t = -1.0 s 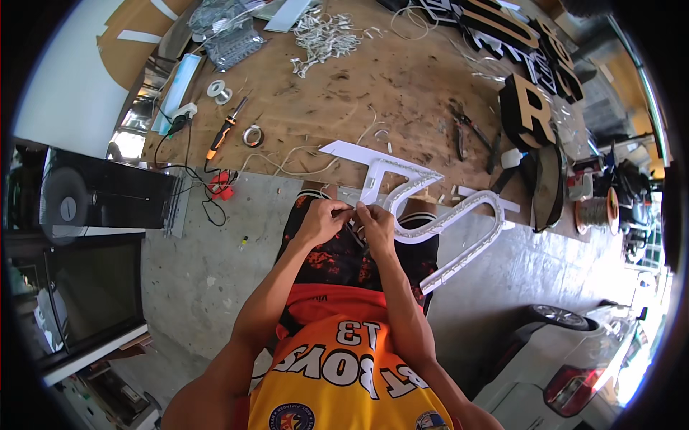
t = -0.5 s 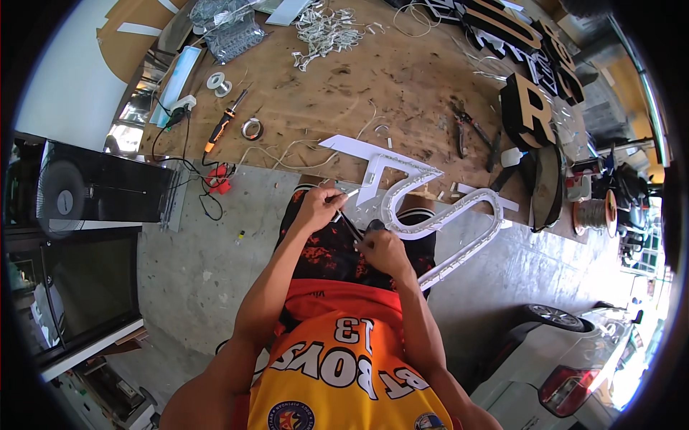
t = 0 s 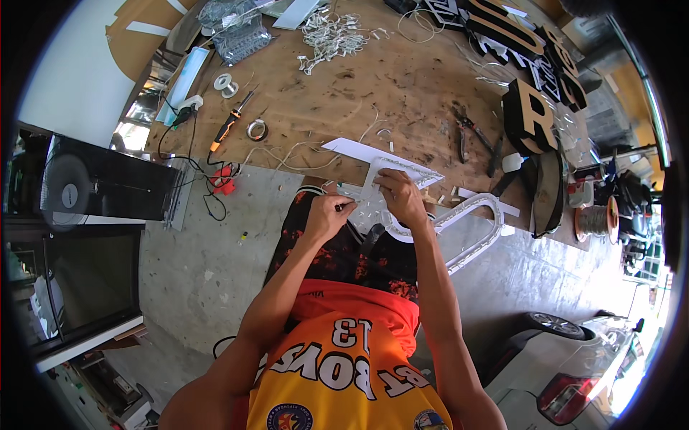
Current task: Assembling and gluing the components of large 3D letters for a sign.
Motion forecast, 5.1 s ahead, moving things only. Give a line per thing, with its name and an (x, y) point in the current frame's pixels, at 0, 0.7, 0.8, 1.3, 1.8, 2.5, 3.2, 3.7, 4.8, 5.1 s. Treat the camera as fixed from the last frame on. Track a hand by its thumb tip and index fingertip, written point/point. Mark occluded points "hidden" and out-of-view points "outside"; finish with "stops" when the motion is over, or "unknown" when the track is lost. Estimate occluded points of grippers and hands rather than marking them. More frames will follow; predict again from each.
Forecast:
short white wire piece: (349, 203) (356, 205) (356, 205) (356, 204) (359, 204) (361, 202) (362, 198) (365, 199) (369, 195) (368, 194)
left hand: (354, 204)/(352, 202) (360, 205)/(356, 205) (360, 205)/(355, 205) (359, 206)/(355, 205) (359, 206)/(354, 206) (360, 206)/(354, 205) (359, 203)/(355, 204) (364, 204)/(359, 204) (370, 200)/(361, 202) (370, 198)/(361, 199)
right hand: (385, 188)/(379, 180) (382, 193)/(378, 181) (383, 193)/(378, 182) (382, 194)/(378, 181) (368, 215)/(359, 208) (373, 204)/(364, 196) stops

